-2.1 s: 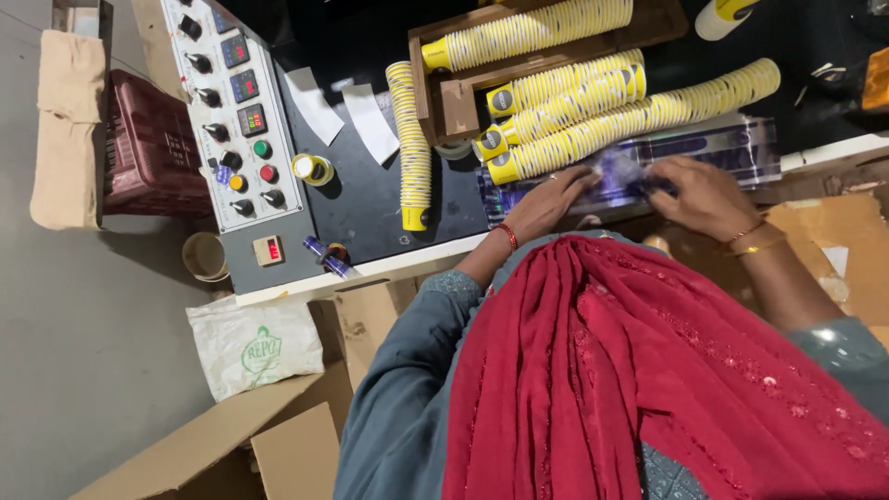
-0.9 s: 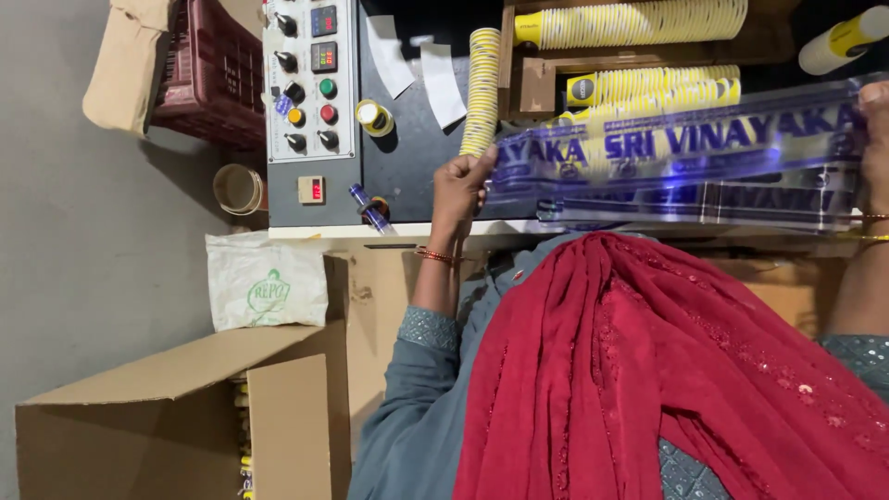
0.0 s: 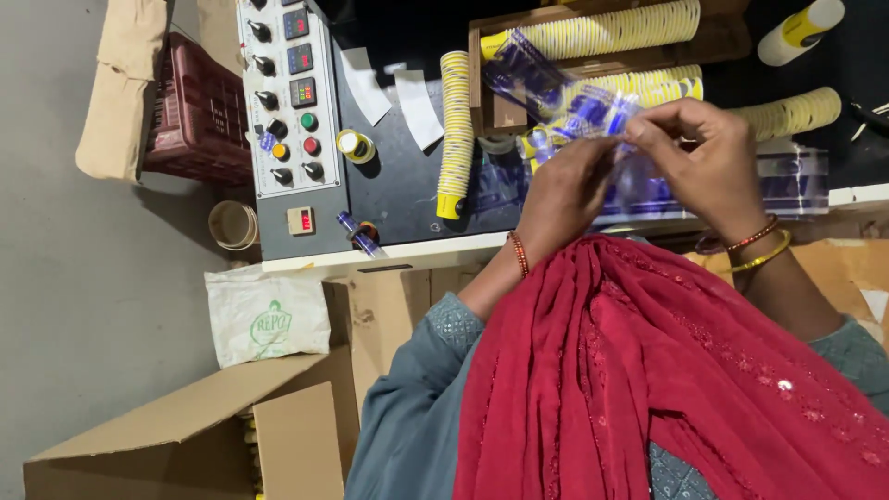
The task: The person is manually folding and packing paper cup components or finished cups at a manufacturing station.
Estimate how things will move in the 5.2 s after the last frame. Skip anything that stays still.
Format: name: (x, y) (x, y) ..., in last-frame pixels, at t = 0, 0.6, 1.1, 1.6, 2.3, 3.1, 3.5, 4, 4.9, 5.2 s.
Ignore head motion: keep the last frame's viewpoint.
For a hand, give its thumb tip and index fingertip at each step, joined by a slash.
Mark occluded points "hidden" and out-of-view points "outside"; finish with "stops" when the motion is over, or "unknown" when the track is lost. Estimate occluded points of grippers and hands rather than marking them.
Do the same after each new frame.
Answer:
clear plastic sleeve with blue print: (576, 108) (567, 120) (565, 120) (559, 116) (569, 116) (583, 152) (562, 146) (567, 156) (537, 114) (545, 141)
stack of yellow paper cups: (590, 33) (590, 33) (590, 33) (590, 33) (590, 33) (589, 48) (583, 61) (673, 157) (647, 189) (648, 195)
left hand: (622, 170)/(614, 139) (592, 182)/(574, 206) (592, 186)/(576, 211) (612, 195)/(576, 200) (600, 174)/(584, 164) (517, 92)/(512, 96) (496, 84)/(493, 74) (586, 75)/(578, 83) outside outside
right hand: (639, 125)/(639, 122) (612, 173)/(602, 135) (611, 173)/(602, 142) (609, 174)/(620, 174) (619, 166)/(620, 172) (674, 63)/(685, 51) (677, 56)/(695, 48) (650, 59)/outside (640, 126)/(599, 25) (641, 121)/(590, 33)

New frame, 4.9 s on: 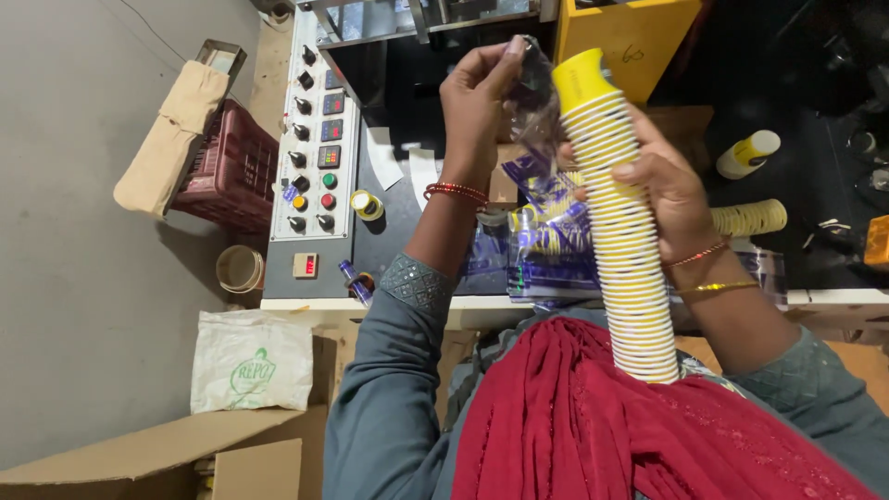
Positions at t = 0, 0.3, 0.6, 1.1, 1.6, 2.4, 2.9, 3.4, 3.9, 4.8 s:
clear plastic sleeve with blue print: (542, 167) (547, 191) (543, 190) (545, 195) (543, 174) (563, 241) (635, 295) (679, 185) (671, 177) (642, 232)
stack of yellow paper cups: (625, 219) (626, 225) (626, 232) (627, 225) (614, 234) (573, 258) (628, 293) (671, 191) (667, 185) (635, 231)
left hand: (518, 47)/(522, 52) (550, 78)/(557, 73) (543, 83)/(552, 74) (548, 78)/(556, 74) (563, 63)/(565, 56) (617, 330)/(622, 318) (699, 313)/(710, 279) (572, 258)/(565, 217) (633, 170)/(590, 75) (597, 244)/(617, 243)
right hand: (621, 170)/(593, 98) (622, 167)/(586, 103) (608, 167)/(567, 141) (624, 168)/(563, 140) (585, 178)/(569, 148) (674, 368)/(640, 314) (667, 309)/(648, 259) (822, 185)/(816, 153) (749, 117)/(738, 132) (738, 186)/(722, 163)

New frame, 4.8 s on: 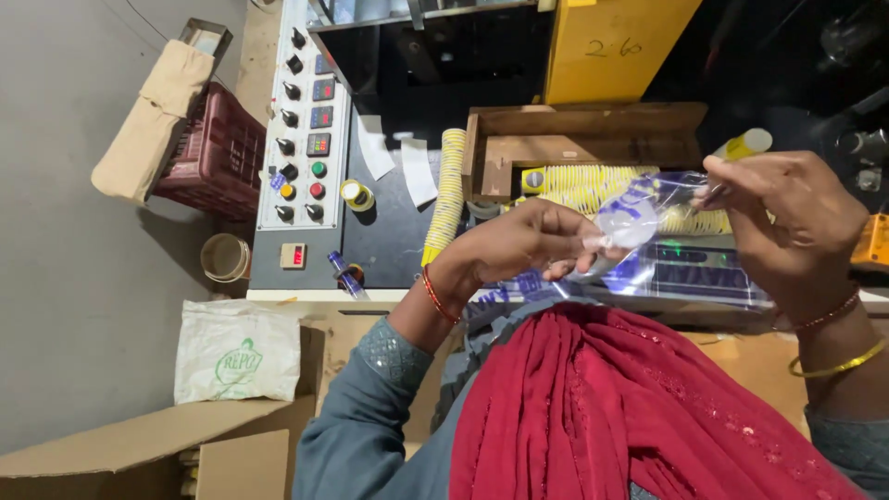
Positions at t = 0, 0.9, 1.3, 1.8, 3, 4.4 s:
clear plastic sleeve with blue print: (632, 229) (633, 245) (608, 248) (588, 248) (580, 260) outside
stack of yellow paper cups: (625, 229) (633, 250) (605, 250) (586, 255) (578, 263) outside
left hand: (587, 241)/(607, 240) (620, 252)/(628, 217) (606, 228)/(610, 210) (582, 218)/(607, 220) (576, 221)/(581, 246) (131, 443)/(68, 440)
right hand: (729, 185)/(714, 161) (658, 201)/(650, 187) (638, 217)/(663, 176) (609, 246)/(621, 237) (601, 258)/(618, 233) (669, 179)/(676, 168)

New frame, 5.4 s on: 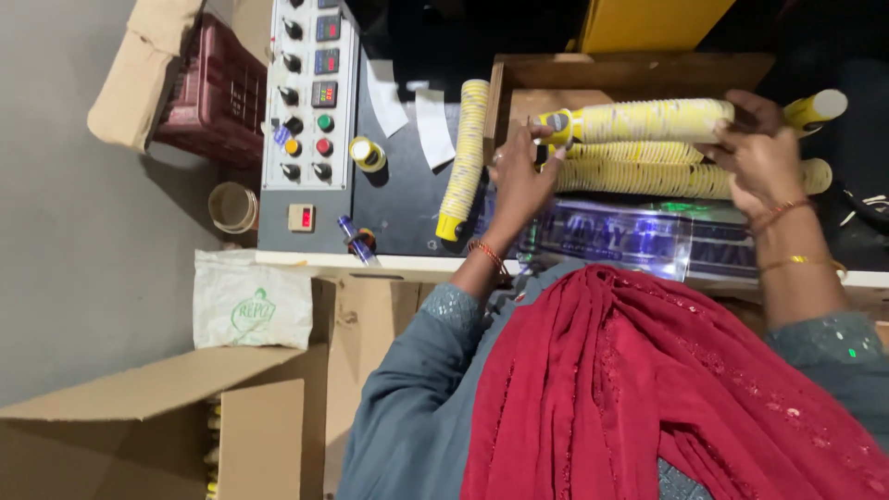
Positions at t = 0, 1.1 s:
stack of yellow paper cups: (635, 122) (583, 93)
left hand: (562, 154)/(545, 131) (553, 184)/(550, 175)
right hand: (718, 123)/(729, 94) (688, 110)/(697, 66)

